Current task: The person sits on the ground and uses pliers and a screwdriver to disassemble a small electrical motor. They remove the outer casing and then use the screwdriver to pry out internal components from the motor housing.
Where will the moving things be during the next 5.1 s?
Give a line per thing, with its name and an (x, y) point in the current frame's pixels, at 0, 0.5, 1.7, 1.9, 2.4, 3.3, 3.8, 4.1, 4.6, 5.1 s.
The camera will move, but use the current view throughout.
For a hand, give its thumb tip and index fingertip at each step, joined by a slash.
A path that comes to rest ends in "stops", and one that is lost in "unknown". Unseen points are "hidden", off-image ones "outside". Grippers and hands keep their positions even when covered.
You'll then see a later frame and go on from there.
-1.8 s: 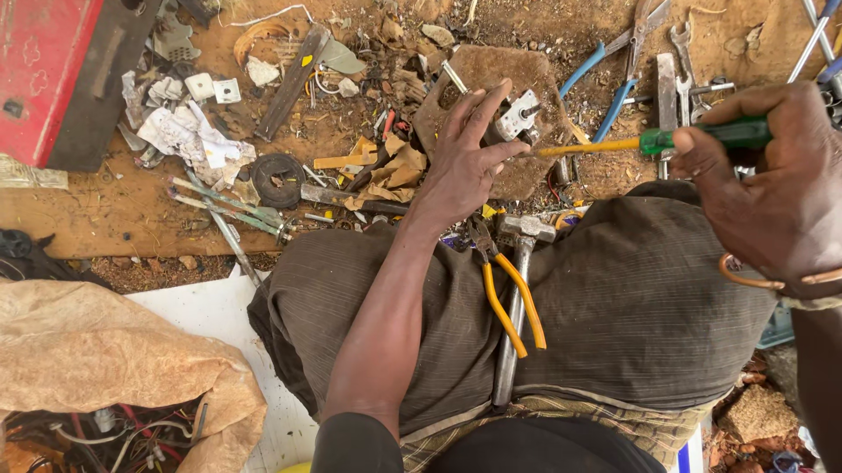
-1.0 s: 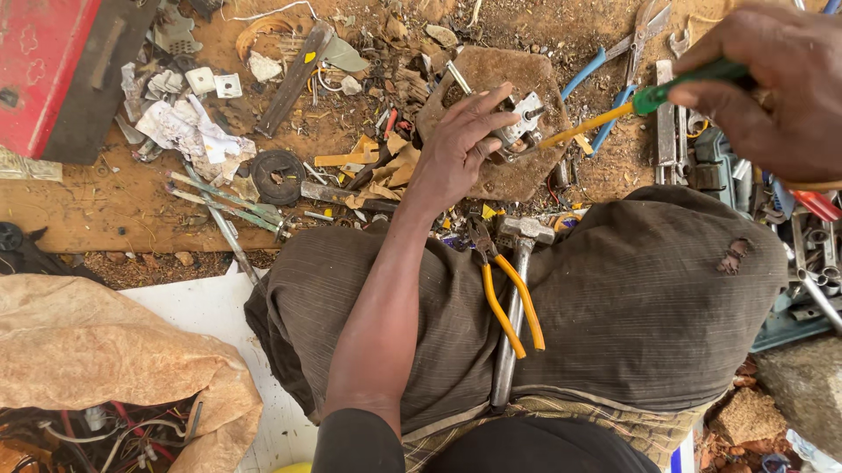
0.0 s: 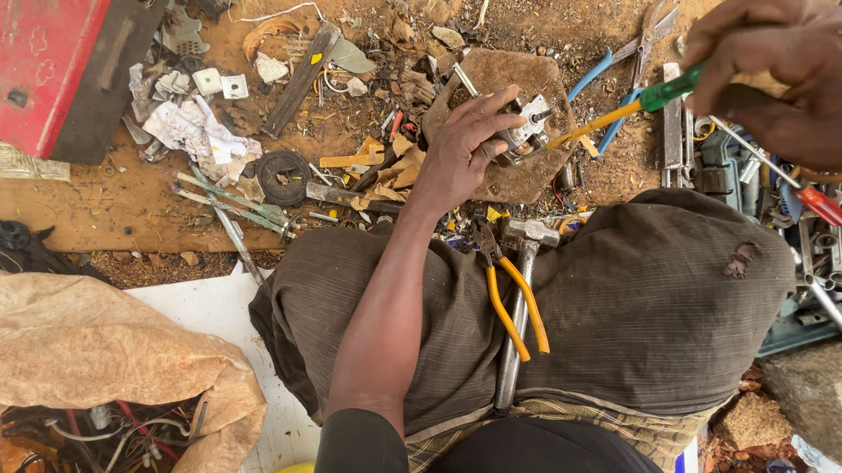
green-handled screwdriver with yellow shaft: (639, 105) (640, 107) (649, 113) (648, 113) (647, 113) (648, 118) (656, 111) (657, 107) (655, 109) (662, 116)
left hand: (499, 147)/(528, 120) (504, 144)/(527, 118) (501, 167)/(536, 153) (517, 173)/(532, 155) (516, 171)/(535, 153) (509, 138)/(530, 116) (507, 142)/(525, 115) stops
right hand: (676, 104)/(682, 83) (682, 93)/(710, 83) (692, 80)/(713, 85) (697, 75)/(718, 91) (684, 119)/(712, 72) (699, 113)/(706, 94) (698, 96)/(723, 64) (697, 94)/(708, 73) (696, 98)/(713, 88) (697, 109)/(713, 79)

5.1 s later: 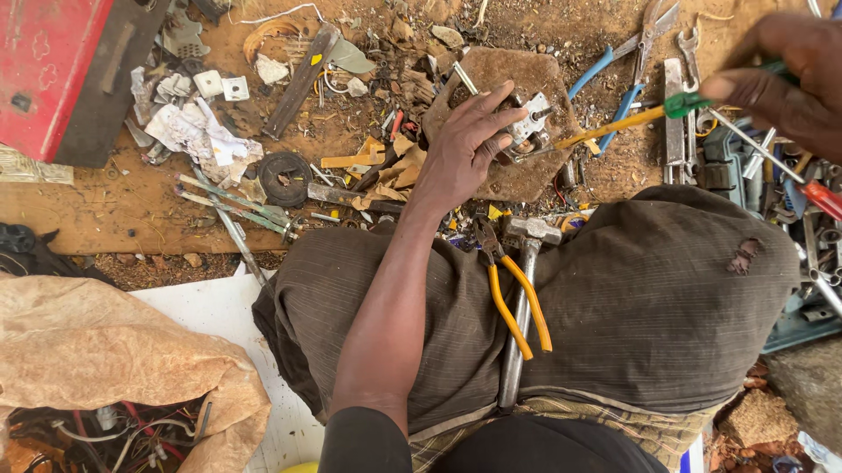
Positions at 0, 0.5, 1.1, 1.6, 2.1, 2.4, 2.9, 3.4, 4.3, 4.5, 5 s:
green-handled screwdriver with yellow shaft: (663, 110) (664, 110) (662, 113) (660, 112) (650, 104) (653, 108) (655, 120) (668, 102) (664, 106) (635, 121) (655, 95)
left hand: (506, 141)/(527, 111) (508, 141)/(528, 112) (512, 142)/(528, 112) (515, 142)/(528, 113) (513, 141)/(528, 113) (530, 157)/(539, 150) (512, 161)/(534, 160) (520, 165)/(543, 148) (517, 154)/(544, 115) (518, 152)/(540, 120) (519, 146)/(541, 122)
right hand: (699, 102)/(715, 72) (618, 108)/(651, 90) (602, 114)/(620, 100) (600, 124)/(619, 97) (606, 126)/(625, 97) (590, 119)/(608, 106) (695, 95)/(717, 42) outside/(746, 90) outside/(739, 117) (829, 39)/(728, 95) (831, 16)/(736, 62)

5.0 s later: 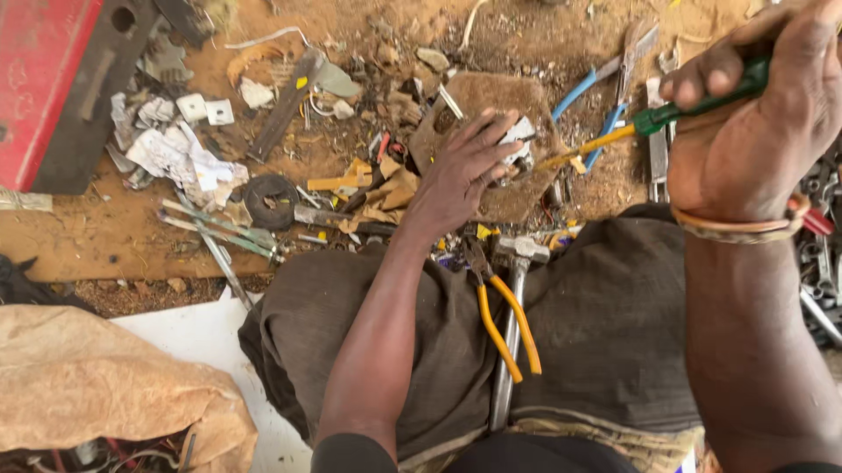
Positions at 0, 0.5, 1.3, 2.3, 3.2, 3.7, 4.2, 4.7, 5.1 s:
green-handled screwdriver with yellow shaft: (634, 127) (636, 135) (642, 123) (538, 263) (634, 148) (656, 140) (696, 109) (683, 105) (655, 119)
left hand: (504, 170)/(525, 147) (499, 169)/(525, 150) (505, 188)/(530, 179) (499, 184)/(519, 190) (505, 165)/(500, 171) (501, 165)/(501, 157) (508, 136)/(505, 132) (523, 179)/(546, 153) (521, 169)/(533, 156)
right hand: (800, 58)/(711, 98) (672, 122)/(696, 114) (680, 97)/(714, 93) (533, 300)/(537, 261) (627, 170)/(637, 141) (641, 174)/(637, 148) (699, 138)/(750, 98) (699, 84)/(787, 20) (679, 112)/(740, 61)

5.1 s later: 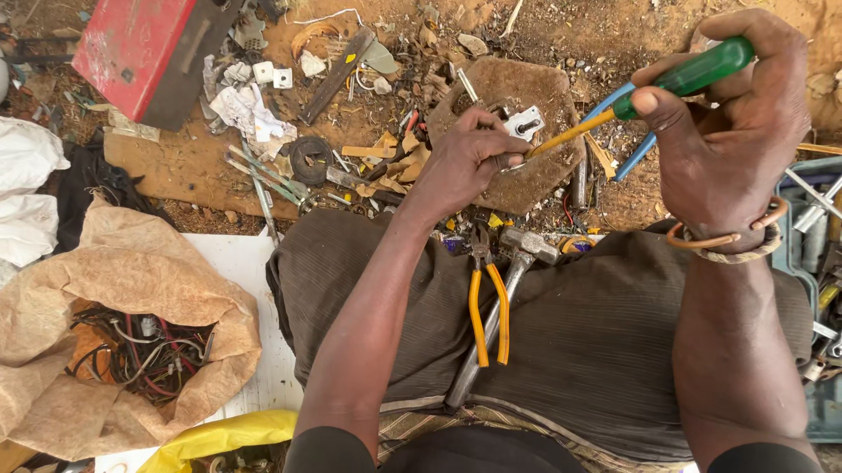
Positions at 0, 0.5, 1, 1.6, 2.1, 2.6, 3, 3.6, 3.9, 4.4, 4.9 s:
green-handled screwdriver with yellow shaft: (614, 112) (616, 114) (623, 131) (616, 124) (655, 112) (641, 107) (634, 101) (640, 108) (435, 374) outside (696, 156)
small electric motor with silver bracket: (514, 134) (516, 134) (519, 136) (533, 137) (535, 137) (536, 134) (537, 134) (528, 129) (515, 132) (513, 134) (507, 137)
left hand: (516, 158)/(531, 147) (509, 165)/(532, 146) (539, 97)/(546, 89) (558, 83)/(561, 84) (556, 77)/(549, 98) (550, 72)/(550, 96) (554, 69)/(553, 88) (536, 68)/(548, 59) (515, 172)/(520, 156) (532, 161)/(518, 157) (257, 351)/(263, 351)
right hand: (641, 106)/(710, 53) (656, 101)/(711, 52) (671, 101)/(721, 96) (646, 120)/(674, 110) (710, 99)/(743, 95) (603, 102)/(640, 72) (586, 120)/(609, 94) (586, 124)/(601, 93) (490, 401)/(471, 384) outside (701, 144)/(686, 154)

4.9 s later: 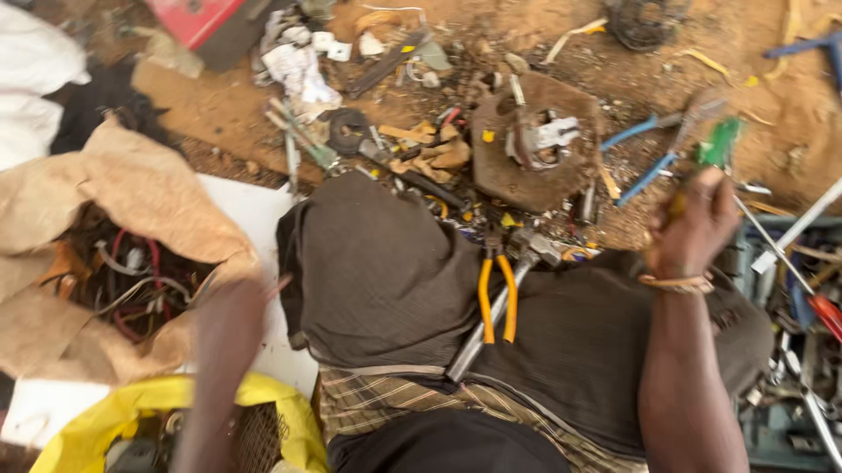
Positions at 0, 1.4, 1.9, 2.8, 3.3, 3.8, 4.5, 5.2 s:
green-handled screwdriver with yellow shaft: (697, 177) (637, 105) (640, 96) (660, 103) (651, 132) (660, 128) (664, 131) (657, 111)
left hand: (257, 298)/(262, 300) (544, 167)/(561, 124) (542, 166)/(559, 122) (546, 169)/(562, 127) (551, 169)/(570, 93) (549, 169)/(566, 132) (550, 169)/(569, 129) (547, 168)/(565, 122)
right hand: (703, 169)/(690, 175) (666, 106)/(734, 81) (665, 89)/(717, 70) (687, 97)/(695, 93) (656, 138)/(663, 138) (662, 125)/(668, 129) (692, 167)/(669, 130) (665, 108)/(687, 97)

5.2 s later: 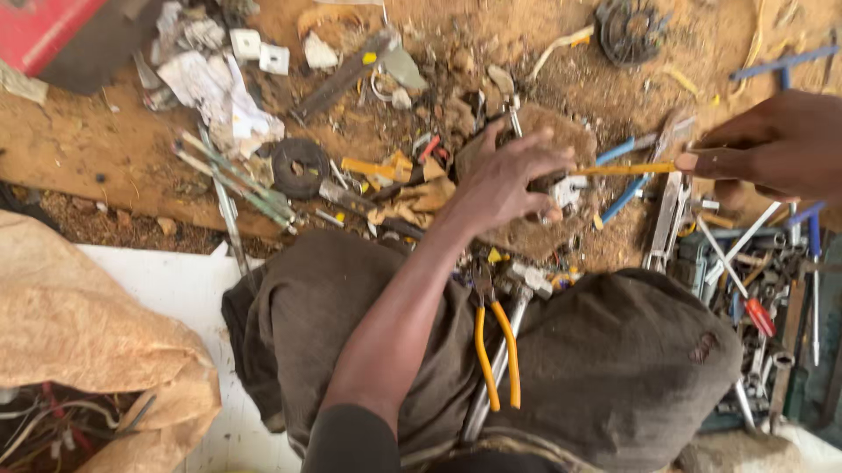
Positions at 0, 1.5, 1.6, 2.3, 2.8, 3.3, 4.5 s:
green-handled screwdriver with yellow shaft: (676, 167) (683, 150) (685, 159) (689, 146) (697, 146) stops
left hand: (556, 218)/(574, 167) (510, 138)/(509, 98) (486, 101)/(483, 65) (503, 151)/(527, 129) (505, 194)/(503, 180) stops
right hand: (692, 171)/(705, 153) (753, 143)/(750, 133) (751, 148)/(751, 136) (741, 141)/(749, 138) (760, 129)/(772, 122) (738, 149)/(755, 138) (742, 149)/(759, 161)

